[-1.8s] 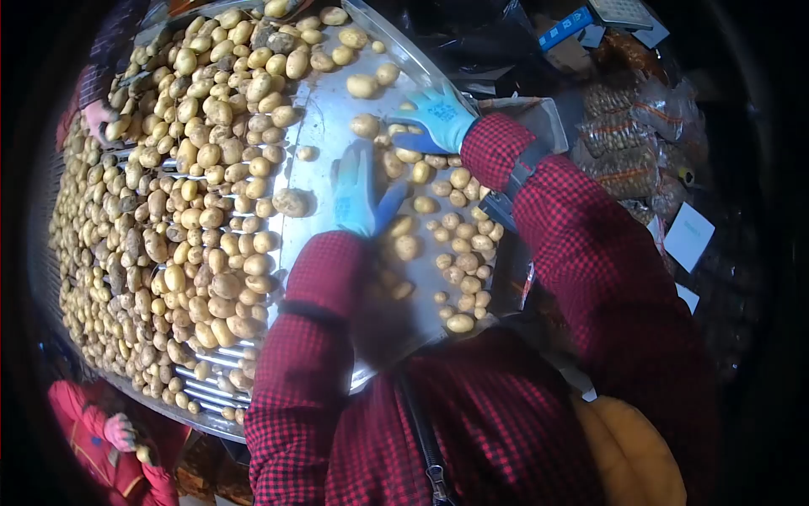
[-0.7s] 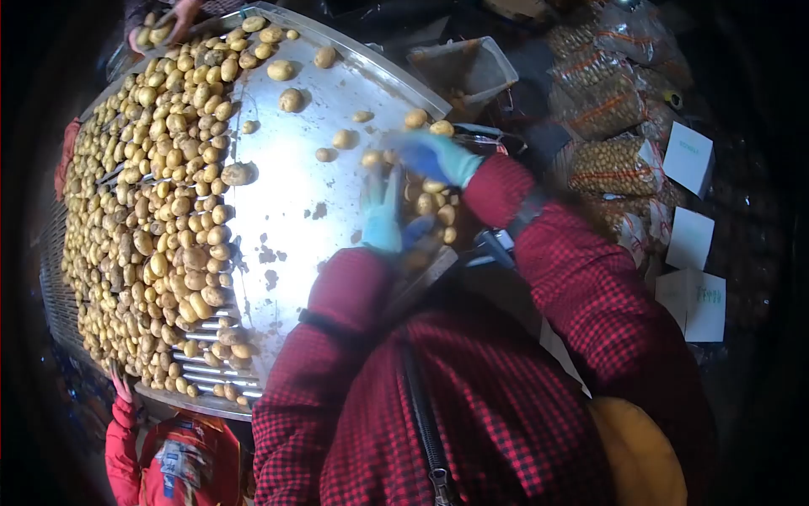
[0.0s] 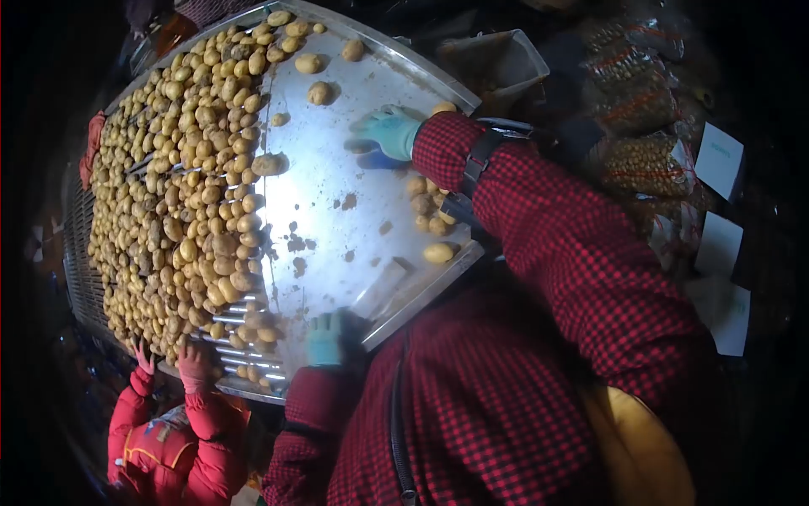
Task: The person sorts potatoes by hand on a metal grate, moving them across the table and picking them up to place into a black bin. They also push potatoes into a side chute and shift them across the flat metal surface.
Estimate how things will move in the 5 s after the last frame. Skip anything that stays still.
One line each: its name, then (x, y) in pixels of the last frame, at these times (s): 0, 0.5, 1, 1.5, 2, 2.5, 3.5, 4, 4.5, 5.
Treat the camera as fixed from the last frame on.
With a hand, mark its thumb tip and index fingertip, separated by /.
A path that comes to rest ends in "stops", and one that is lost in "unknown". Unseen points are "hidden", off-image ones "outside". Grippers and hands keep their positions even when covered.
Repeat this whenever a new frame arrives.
pile of small potatoes: (432, 209) (432, 209) (480, 180) (487, 178) (503, 186) hidden hidden hidden hidden hidden
flat metal gate bar: (377, 291) (360, 286) (416, 175) (433, 135) (426, 157) (448, 178) hidden hidden hidden hidden
left hand: (354, 335)/(356, 318) (341, 323)/(331, 291) (439, 192)/(411, 190) (458, 170)/(432, 150) (453, 167)/(415, 156) (409, 264)/(393, 245) (340, 347)/(331, 337) (330, 353)/(323, 347) (348, 346)/(340, 334) (289, 343)/(257, 333)
right hand: (361, 157)/(345, 143) (491, 180)/(481, 171) (570, 225)/(569, 216) (577, 245)/(576, 236) (568, 235)/(567, 227) (486, 198)/(482, 182) (208, 282)/(190, 256) (215, 281)/(187, 270) (199, 326)/(183, 309) (237, 292)/(221, 299)

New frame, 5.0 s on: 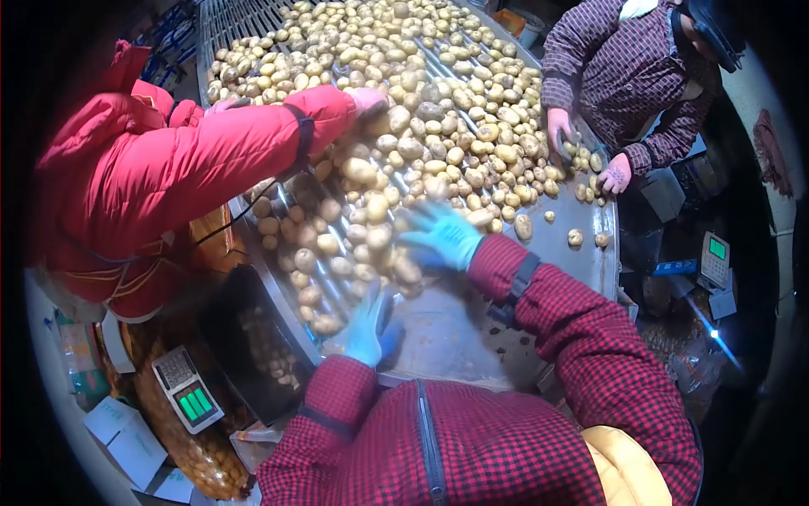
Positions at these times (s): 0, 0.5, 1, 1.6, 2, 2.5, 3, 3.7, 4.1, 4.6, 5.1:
handful of large pale potatoes: hidden hidden (375, 290) (335, 316) (319, 306) (352, 313) (319, 312) (191, 234) hidden hidden hidden
left hand: (398, 327)/(386, 289) (390, 323)/(390, 294) (339, 278)/(374, 276) (336, 304)/(344, 280) (300, 281)/(338, 275) (326, 277)/(360, 272) (291, 274)/(329, 261) (170, 248)/(184, 230) (271, 250)/(262, 233) (344, 270)/(342, 242) (380, 200)/(377, 171)
right hand: (418, 249)/(403, 234) (402, 158)/(395, 137) (389, 227)/(386, 214) (347, 187)/(346, 162) (349, 235)/(349, 217) (442, 234)/(445, 207) (422, 248)/(423, 232) (459, 281)/(463, 257) (458, 282)/(465, 259) (458, 284)/(464, 264) (456, 285)/(463, 266)

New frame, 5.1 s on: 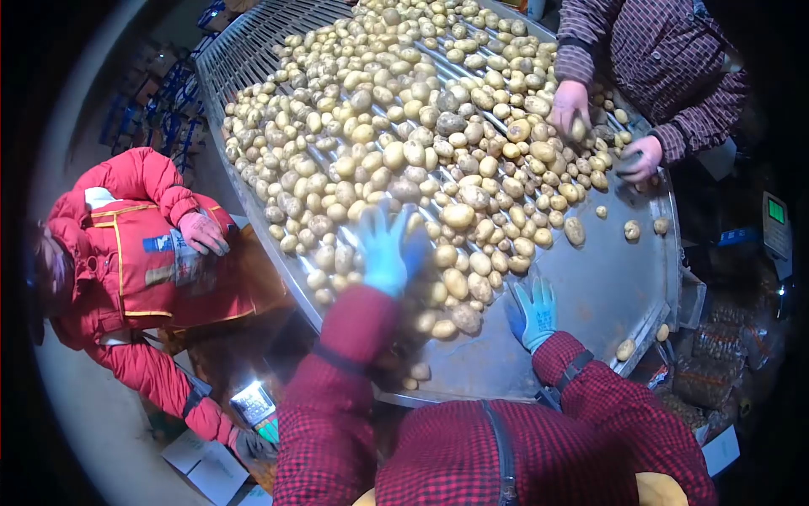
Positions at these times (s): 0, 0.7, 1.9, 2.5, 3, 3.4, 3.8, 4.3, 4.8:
large brown potato: hidden hidden (498, 269) (665, 322) hidden hidden hidden hidden hidden
oval yellow potato: (662, 333) (662, 333) (662, 333) (662, 333) (662, 333) (665, 343) (668, 353) hidden hidden
left hand: (414, 238)/(404, 208) (389, 152)/(387, 136) (483, 262)/(511, 269) (498, 315)/(492, 303) (472, 343)/(471, 314) (474, 347)/(474, 317) (468, 348)/(476, 320) (464, 344)/(466, 315) (473, 346)/(470, 314)
right hand: (510, 305)/(515, 284) (511, 312)/(515, 288) (547, 287)/(546, 249) (676, 327)/(665, 313) (693, 310)/(693, 306) (660, 339)/(667, 319) (662, 353)/(667, 347) (658, 283)/(665, 268) (605, 259)/(603, 236)

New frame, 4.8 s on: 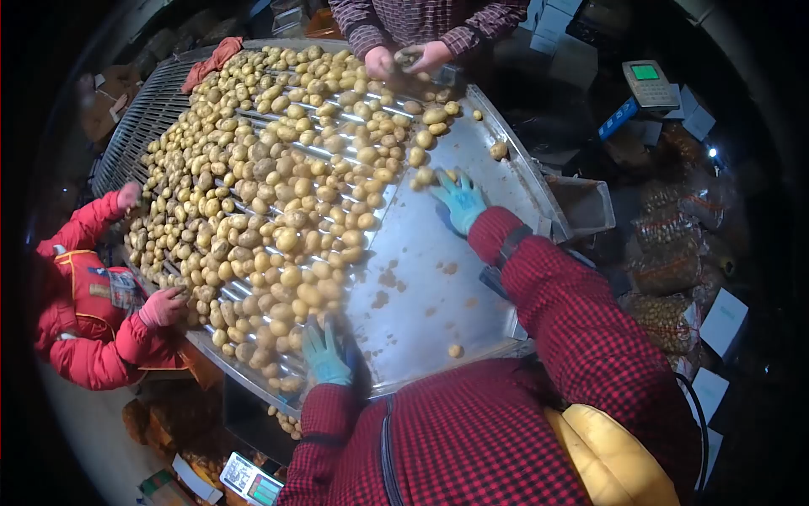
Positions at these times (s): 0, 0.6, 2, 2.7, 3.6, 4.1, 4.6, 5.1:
handful of round potatoes: hidden hidden (360, 350) (355, 350) (317, 392) (309, 370) (277, 430) (293, 427)
pair of yellow potatoes: hidden hidden hidden hidden hidden (324, 314) (282, 378) hidden
left hand: (347, 342)/(328, 315) (344, 341)/(327, 314) (323, 325)/(356, 321) (316, 321)/(353, 308) (263, 388)/(290, 359) (261, 375)/(284, 347) (244, 438)/(247, 413) (252, 441)/(261, 431)
right hand: (441, 210)/(429, 191) (411, 146)/(415, 137) (357, 177)/(353, 164) (361, 199)/(356, 191) (295, 266)/(287, 246) (320, 297)/(314, 299) (271, 355)/(268, 374) (312, 344)/(296, 328)

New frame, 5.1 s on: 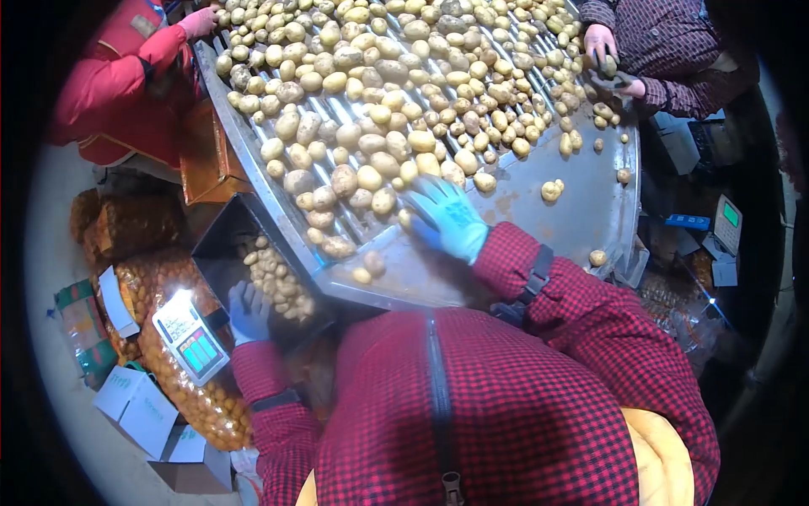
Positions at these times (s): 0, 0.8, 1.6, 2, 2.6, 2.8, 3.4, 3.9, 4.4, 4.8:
handful of small potatoes: hidden hidden (387, 159) hidden hidden hidden (255, 303) hidden hidden hidden
pair of yellow potatoes: hidden hidden hidden hidden (482, 162) (493, 173) (522, 203) (448, 217) (267, 311) hidden
handful of blemished potatoes: hidden hidden hidden (468, 243) (468, 243) (468, 243) (468, 243) (466, 242) (464, 242) (454, 229)
left hand: (228, 292)/(240, 282) (403, 200)/(387, 166) (388, 155)/(382, 142) (416, 168)/(401, 140) (408, 175)/(403, 130) (409, 189)/(398, 145) (239, 296)/(240, 276) (320, 261)/(367, 239) (233, 299)/(253, 282) (312, 248)/(300, 232)
right hand: (414, 221)/(406, 193) (431, 176)/(431, 150) (432, 169)/(446, 147) (443, 145)/(445, 130) (477, 172)/(480, 154) (440, 211)/(441, 183) (519, 191)/(502, 185) (447, 241)/(436, 217) (473, 275)/(467, 245) (462, 247)/(454, 220)

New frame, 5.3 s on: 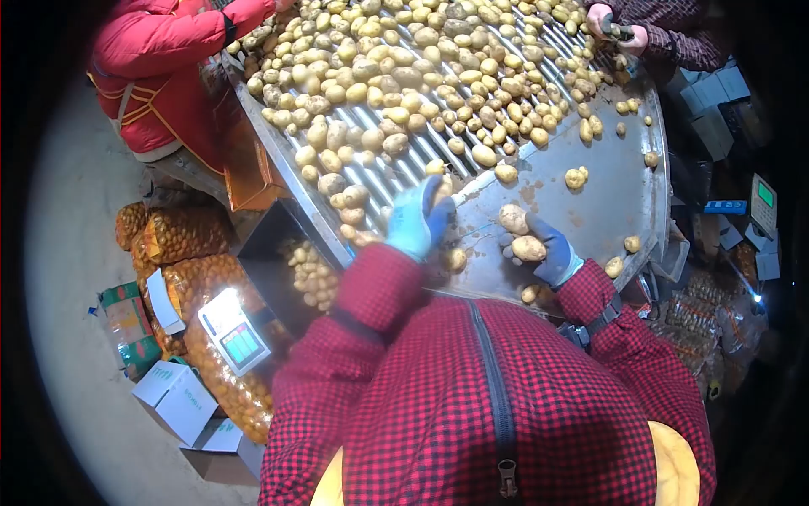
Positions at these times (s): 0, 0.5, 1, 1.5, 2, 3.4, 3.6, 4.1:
handful of blemished potatoes: (521, 234) (457, 221) (510, 248) (575, 239) (665, 268) hidden hidden hidden
round tan potato: hidden hidden hidden hidden (448, 260) (310, 308) (300, 301) hidden
left hand: (447, 200)/(436, 177) (481, 231)/(463, 188) (516, 261)/(513, 220) (458, 231)/(455, 220) (435, 256)/(426, 238) (285, 291)/(297, 279) (292, 294)/(303, 287) (338, 180)/(328, 168)
right hand: (530, 213)/(508, 218) (510, 217)/(502, 194) (514, 225)/(490, 241) (598, 217)/(573, 213) (685, 265)/(678, 256) (354, 231)/(330, 211) (368, 214)/(347, 203) (453, 167)/(447, 154)

